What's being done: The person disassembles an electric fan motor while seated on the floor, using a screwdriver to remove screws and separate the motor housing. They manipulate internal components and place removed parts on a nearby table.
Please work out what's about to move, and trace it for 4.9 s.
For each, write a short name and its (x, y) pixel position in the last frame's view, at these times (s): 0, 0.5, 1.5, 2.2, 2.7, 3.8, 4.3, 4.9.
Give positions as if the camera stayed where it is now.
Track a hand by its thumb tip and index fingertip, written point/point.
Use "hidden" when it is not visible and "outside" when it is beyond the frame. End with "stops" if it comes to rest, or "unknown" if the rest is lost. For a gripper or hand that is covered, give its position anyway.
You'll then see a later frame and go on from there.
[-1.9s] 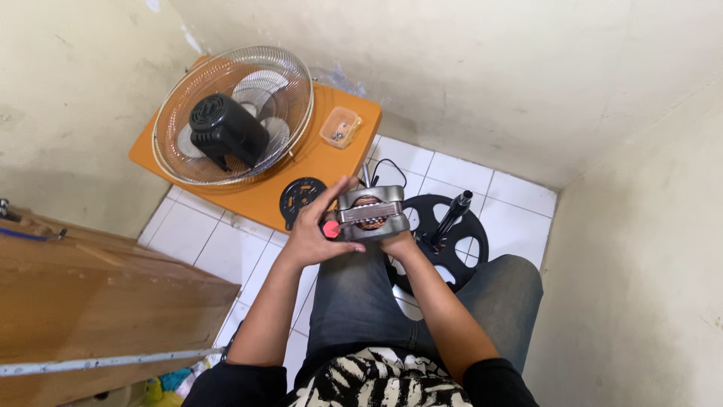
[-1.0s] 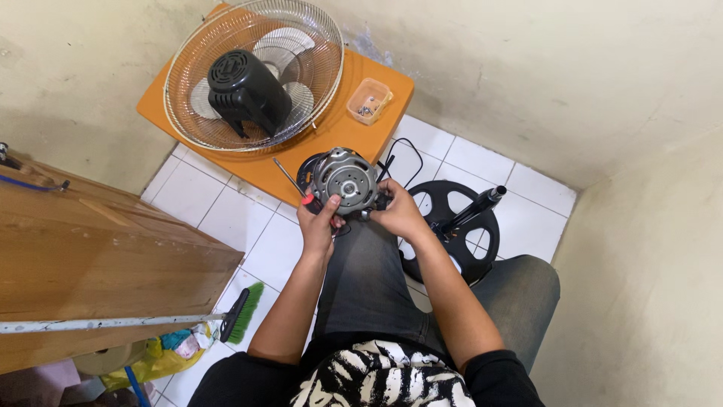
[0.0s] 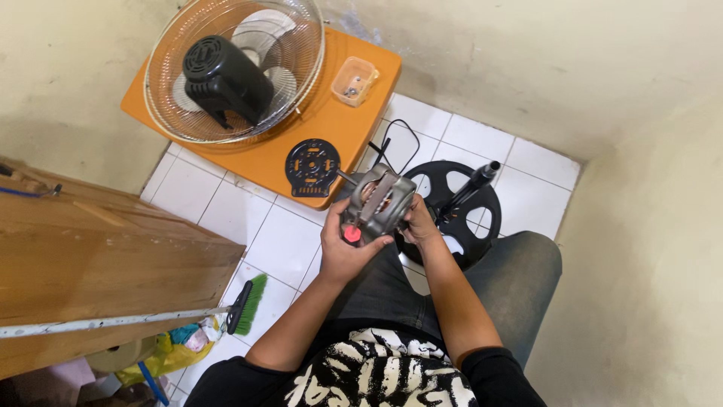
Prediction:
metal fan motor with black neck joint: (380, 201) (426, 212) (419, 221) (389, 209) (357, 183) (335, 154) stops
red and black screwdriver: (351, 233) (353, 223) (396, 241) (369, 227) (326, 189) (309, 135) (304, 140) (298, 173)
left hand: (389, 240)/(356, 201) (395, 245)/(383, 190) (384, 258)/(413, 188) (364, 246)/(376, 176) (339, 208)/(334, 142) (320, 152)/(321, 129) (317, 147)/(300, 131) (308, 177)/(282, 158)
right hand: (406, 216)/(389, 202) (428, 199)/(415, 188) (408, 203)/(390, 192) (416, 214)/(384, 201) (385, 178)/(367, 200) (356, 171)/(347, 180) (358, 173)/(350, 172) (359, 182)/(346, 182)

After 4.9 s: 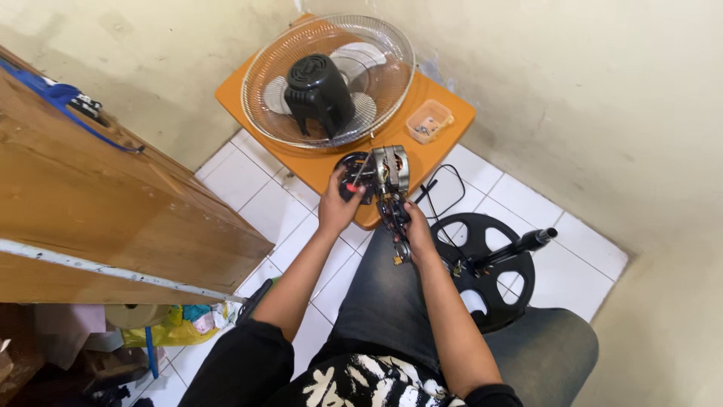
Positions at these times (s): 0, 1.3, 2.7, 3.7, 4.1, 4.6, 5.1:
red and black screwdriver: (355, 183) (345, 210) (367, 189) (382, 202) (382, 202) (381, 204) (376, 205)
left hand: (363, 188)/(343, 166) (355, 208)/(352, 202) (381, 193)/(365, 184) (388, 208)/(385, 200) (390, 207)/(384, 201) (389, 207)/(381, 193) (383, 210)/(378, 201)

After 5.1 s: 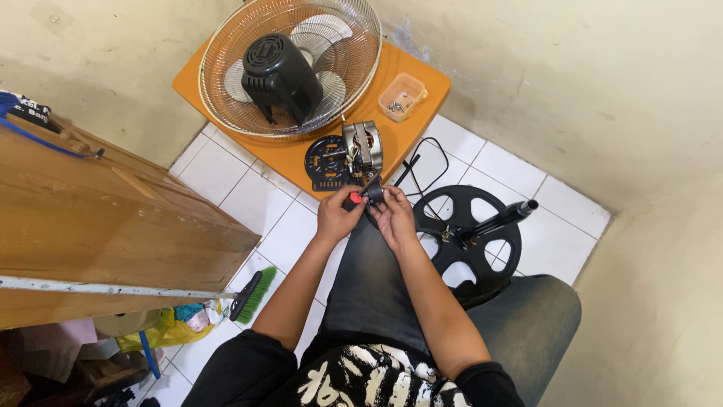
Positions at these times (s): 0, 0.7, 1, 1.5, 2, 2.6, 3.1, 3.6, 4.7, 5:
left hand: (364, 201)/(359, 192) (363, 199)/(358, 188) (362, 198)/(358, 189) (359, 196)/(353, 190) (362, 201)/(358, 191) (363, 193)/(358, 186) (363, 193)/(355, 178) (361, 189)/(355, 180) (369, 206)/(356, 183) (367, 202)/(358, 185)
right hand: (388, 191)/(384, 188) (384, 193)/(383, 188) (384, 193)/(382, 188) (384, 194)/(381, 189) (384, 188)/(380, 185) (383, 185)/(378, 183) (385, 184)/(380, 181) (385, 184)/(379, 183) (386, 175)/(377, 180) (385, 175)/(377, 180)

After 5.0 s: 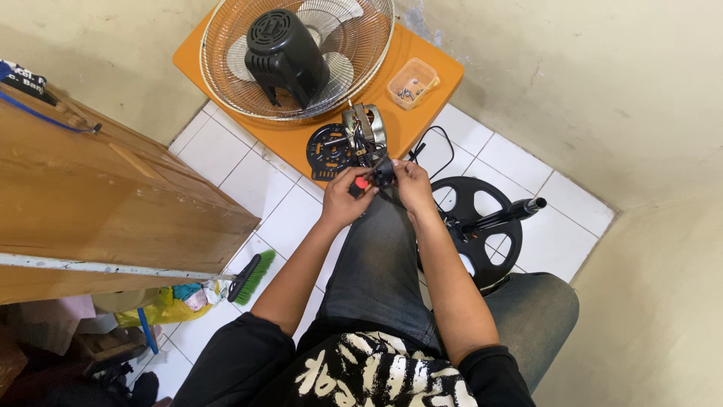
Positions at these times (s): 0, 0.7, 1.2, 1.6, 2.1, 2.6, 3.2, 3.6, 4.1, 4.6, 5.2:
red and black screwdriver: (363, 181) (361, 170) (362, 175) (361, 175) (361, 173) (361, 170) (358, 172) (358, 167) (359, 169) (351, 165) (353, 166)
left hand: (375, 188)/(368, 171) (372, 170)/(363, 167) (373, 178)/(366, 167) (373, 176)/(367, 166) (372, 173)/(367, 168) (372, 171)/(366, 172) (373, 179)/(368, 164) (369, 170)/(364, 174) (369, 173)/(365, 171) (363, 169)/(366, 172) (364, 175)/(365, 174)

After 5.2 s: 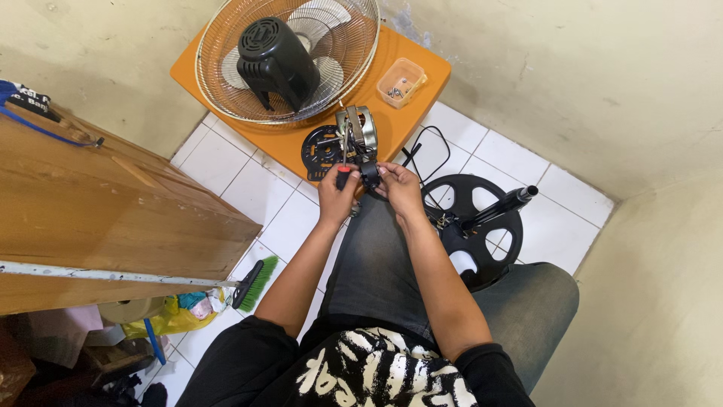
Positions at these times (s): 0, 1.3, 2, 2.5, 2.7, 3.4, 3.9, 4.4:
red and black screwdriver: (345, 166) (343, 168) (346, 167) (345, 171) (350, 169) stops
left hand: (355, 175)/(357, 174) (358, 173)/(359, 174) (358, 167)/(360, 182) (361, 175)/(359, 171) (360, 172)/(358, 177) (364, 179)/(361, 178) (368, 184)/(362, 171) (366, 175)/(362, 182)

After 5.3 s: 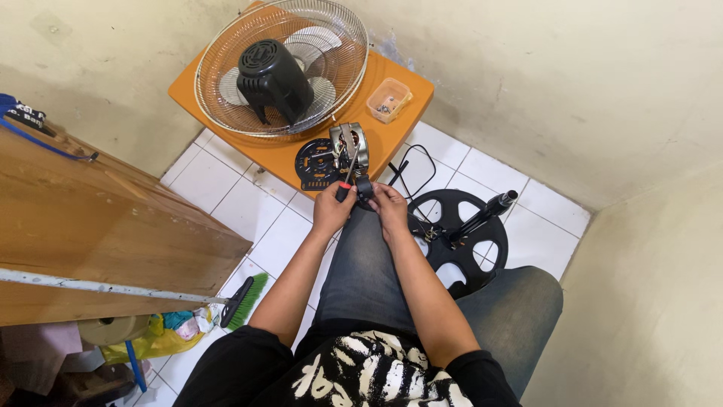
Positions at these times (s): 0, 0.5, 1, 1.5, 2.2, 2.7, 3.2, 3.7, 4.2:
red and black screwdriver: (345, 183) (341, 184) (341, 184) (340, 185) (339, 185) (339, 187) (343, 188) (345, 188) (359, 200)
left hand: (356, 187)/(352, 194) (353, 185)/(354, 195) (352, 186)/(353, 200) (354, 192)/(353, 193) (351, 187)/(350, 191) (351, 190)/(348, 188) (354, 192)/(350, 190) (356, 192)/(351, 189) (371, 203)/(368, 192)

